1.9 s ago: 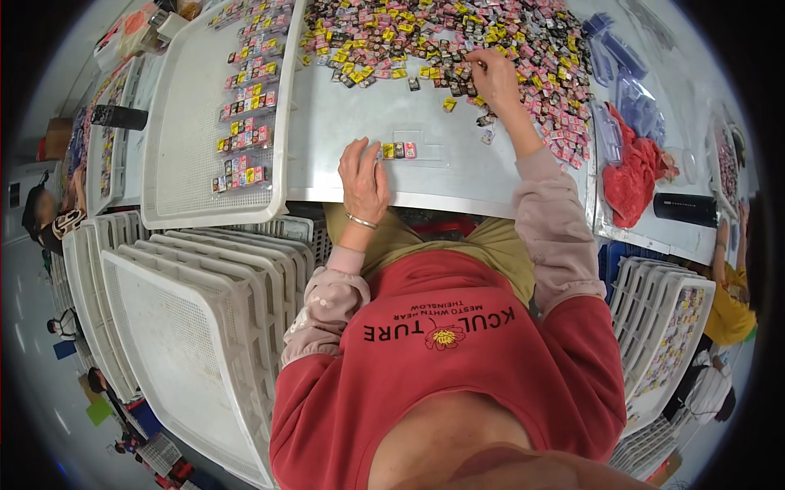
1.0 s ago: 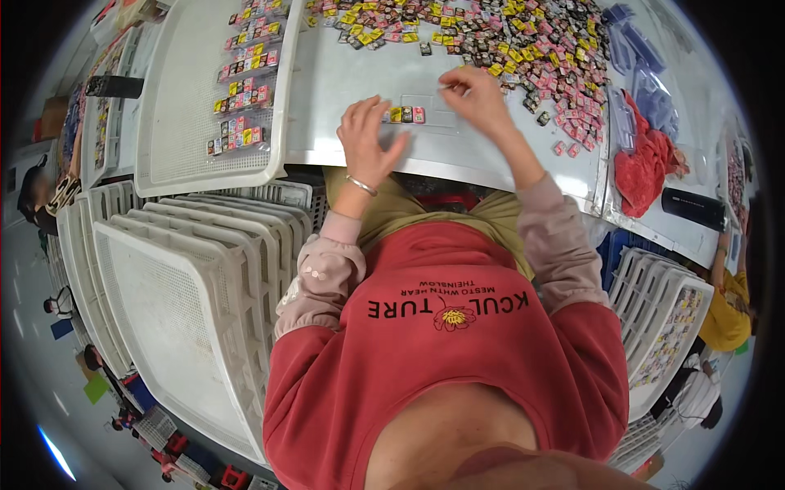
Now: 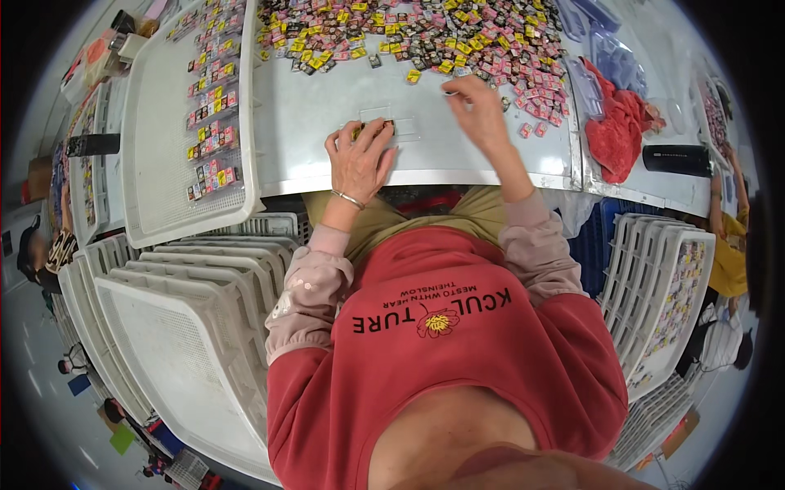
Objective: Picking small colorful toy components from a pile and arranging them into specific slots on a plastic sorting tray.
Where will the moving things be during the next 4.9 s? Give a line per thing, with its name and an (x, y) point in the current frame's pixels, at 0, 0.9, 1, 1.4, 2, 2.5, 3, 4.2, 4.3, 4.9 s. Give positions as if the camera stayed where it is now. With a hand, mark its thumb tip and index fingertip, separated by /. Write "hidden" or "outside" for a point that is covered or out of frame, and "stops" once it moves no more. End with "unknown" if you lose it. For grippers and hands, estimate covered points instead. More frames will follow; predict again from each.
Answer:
pale grey toy piece: (451, 92) (392, 127) (393, 127) (402, 130) (396, 128) stops
yellow toy piece: (413, 76) (413, 76) (413, 76) (413, 76) (420, 88) (403, 127) stops
black and white toy piece: hidden hidden hidden hidden hidden hidden hidden (367, 100) (365, 109) (366, 117)
left hand: (391, 150)/(391, 127) (387, 151)/(392, 133) (386, 151)/(392, 132) (388, 152)/(397, 132) (398, 158)/(401, 134) (395, 156)/(398, 133) (393, 155)/(398, 133) (360, 149)/(354, 130) (367, 152)/(361, 131) (367, 151)/(364, 134)
right hand: (444, 104)/(441, 90) (406, 139)/(394, 130) (407, 137)/(396, 127) (418, 130)/(406, 121) (421, 91)/(415, 83) (412, 137)/(407, 130) (424, 130)/(413, 120) (373, 91)/(366, 89) (368, 102)/(362, 99) (378, 121)/(366, 114)

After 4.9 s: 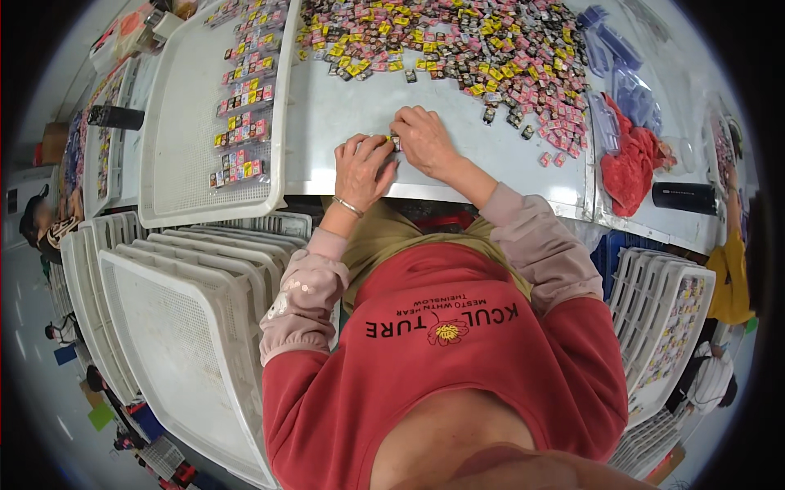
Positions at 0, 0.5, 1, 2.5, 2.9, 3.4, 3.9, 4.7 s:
left hand: (392, 163)/(392, 146) (378, 151)/(376, 140) (387, 153)/(382, 135) (388, 126)/(388, 117) (394, 131)/(393, 119) (401, 137)/(400, 122) (393, 132)/(393, 121) (400, 162)/(401, 148)
right hand: (405, 136)/(394, 127) (439, 74)/(435, 67) (414, 109)/(412, 106) (404, 132)/(401, 121) (416, 135)/(409, 116) (417, 118)/(413, 121) (409, 140)/(413, 118) (400, 138)/(400, 131)

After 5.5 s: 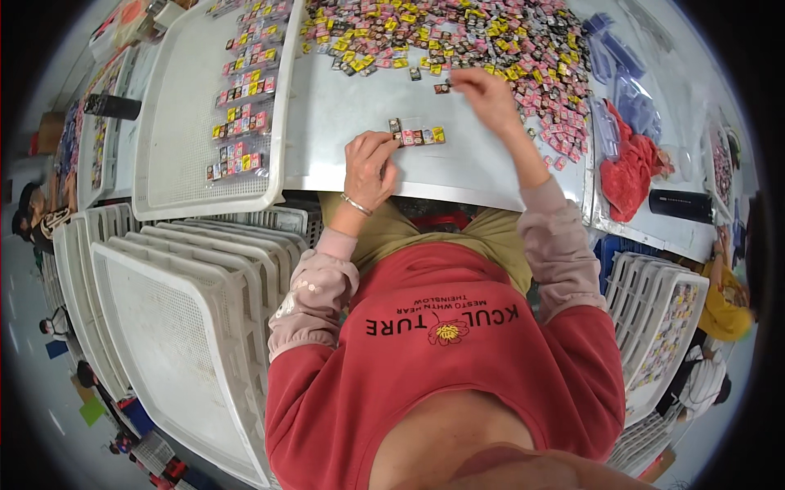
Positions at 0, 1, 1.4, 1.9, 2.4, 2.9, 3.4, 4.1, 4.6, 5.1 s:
yellow toy piece: (435, 70) (438, 77) (405, 121) stops
pink toy piece: hidden hidden hidden hidden hidden hidden (435, 62) (416, 127) stops
left hand: (390, 160)/(399, 145) (387, 152)/(382, 130) (407, 163)/(404, 137) (406, 164)/(405, 136) (389, 154)/(391, 133) (391, 152)/(392, 130) (412, 162)/(412, 130) (412, 160)/(411, 132) (408, 159)/(411, 131) (368, 139)/(360, 127)
right hand: (460, 88)/(446, 75) (435, 86)/(436, 69) (409, 128)/(405, 116) (406, 125)/(407, 124) (447, 86)/(443, 76) (449, 101)/(453, 96) (438, 67)/(433, 57) (422, 121)/(414, 116) (430, 118)/(416, 116) (444, 130)/(444, 123)

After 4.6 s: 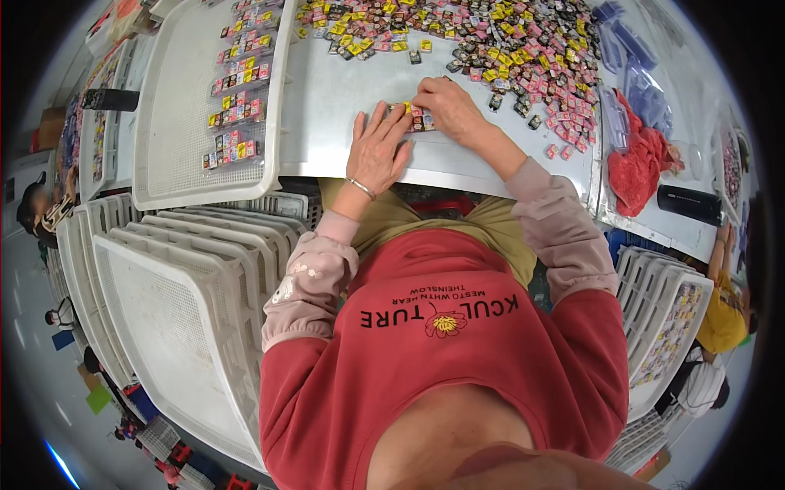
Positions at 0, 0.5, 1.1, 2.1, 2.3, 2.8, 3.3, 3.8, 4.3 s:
clear plastic slotted tray: (413, 121) (411, 119) (382, 31) outside outside outside outside outside outside
dark brown and pink toy piece: (418, 124) (419, 122) (389, 38) hidden hidden hidden hidden hidden hidden
pale grey toy piece: (428, 122) (430, 121) (405, 38) hidden hidden hidden hidden hidden hidden
yellow toy piece: hidden (441, 120) (421, 40) hidden hidden hidden hidden hidden hidden
black and white toy piece: hidden (395, 108) (366, 11) hidden hidden hidden hidden hidden hidden
yellow toy piece: (407, 108) (406, 107) (377, 7) hidden hidden hidden hidden hidden hidden
pink toy piece: (417, 110) (417, 107) (397, 11) hidden hidden hidden hidden hidden hidden
left hand: (408, 144)/(410, 116) (366, 124)/(358, 112) (334, 35)/(337, 31) (204, 2)/(201, 12) (190, 11)/(198, 19) outside outside/(216, 3) outside outside
right hand: (430, 102)/(416, 100) (445, 114)/(445, 107) (432, 33)/(432, 36) (384, 100)/(379, 94) (380, 99)/(375, 94) (386, 89)/(383, 86) (374, 93)/(371, 90) (369, 97)/(366, 92) (374, 92)/(371, 88)

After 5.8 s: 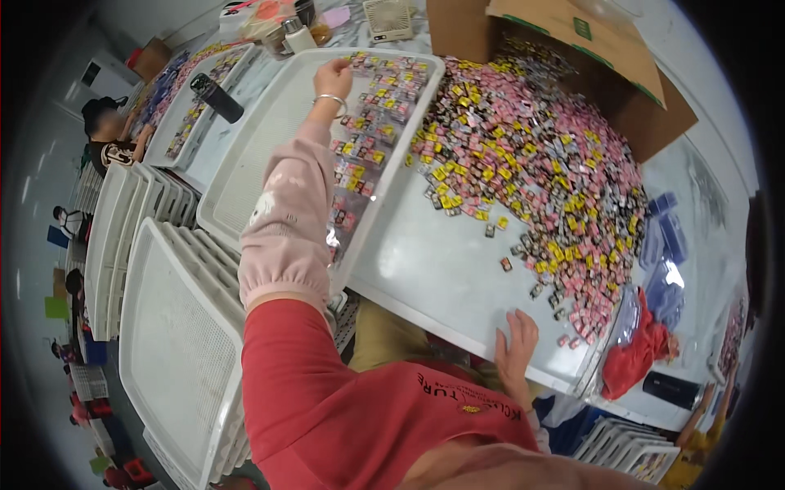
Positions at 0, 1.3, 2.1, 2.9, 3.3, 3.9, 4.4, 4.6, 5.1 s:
dark brown and pink toy piece: (505, 263) (505, 263) (505, 263) (505, 263) (505, 263) (507, 263) (511, 262) (487, 280) (470, 286)
clear plastic slotted tray: hidden hidden hidden (633, 304) (630, 298) (489, 297) (486, 295) (481, 298) (475, 304)
left hand: (346, 69)/(350, 64) (373, 49)/(380, 38) (465, 290)/(476, 281) (456, 300)/(464, 291) (453, 299)/(462, 288) (456, 306)/(464, 294) (452, 296)/(456, 282) (450, 297)/(454, 287) (454, 297)/(455, 289)
right hand: (502, 332)/(510, 316) (498, 336)/(505, 311) (622, 319)/(625, 317) (627, 310)/(626, 310) (642, 297)/(644, 297) (510, 273)/(507, 263) (506, 267)/(509, 256) (483, 286)/(488, 276) (463, 289)/(468, 280)

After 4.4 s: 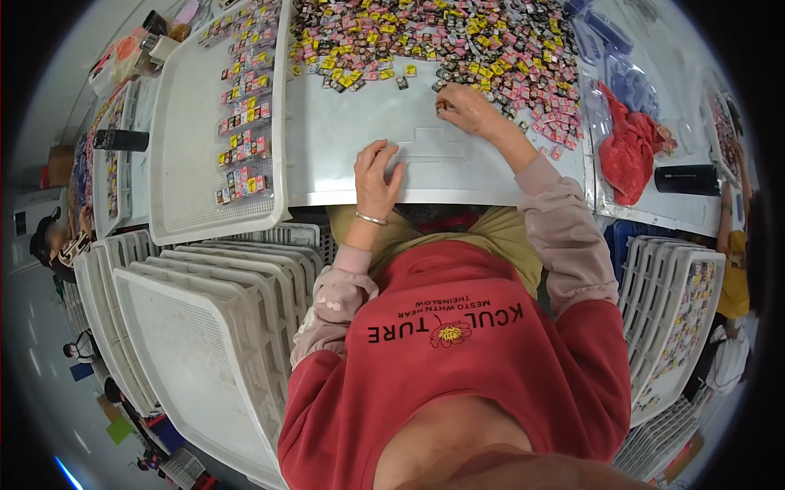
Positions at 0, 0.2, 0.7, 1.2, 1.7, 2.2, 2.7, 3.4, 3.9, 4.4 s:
dark brown and pink toy piece: (442, 105) (423, 129) (411, 145) (417, 134) (400, 147) stops
black and white toy piece: (482, 114) (482, 114) (482, 114) (482, 114) (482, 114) (482, 114) (479, 117) (423, 128) (408, 121) (408, 145)
left hand: (400, 164)/(394, 147) (400, 166)/(397, 154) (403, 164)/(398, 155) (403, 165)/(399, 157) (401, 164)/(400, 155) (400, 167)/(394, 144) (396, 164)/(398, 144) (418, 133)/(417, 120) (389, 124)/(394, 119) (403, 165)/(404, 149)
right hand: (442, 114)/(438, 102) (426, 139)/(425, 127) (408, 153)/(409, 142) (416, 128)/(411, 123) (401, 142)/(395, 140) (506, 104)/(499, 93) (487, 119)/(476, 110) (428, 128)/(418, 115) (416, 131)/(412, 118) (415, 149)/(410, 139)

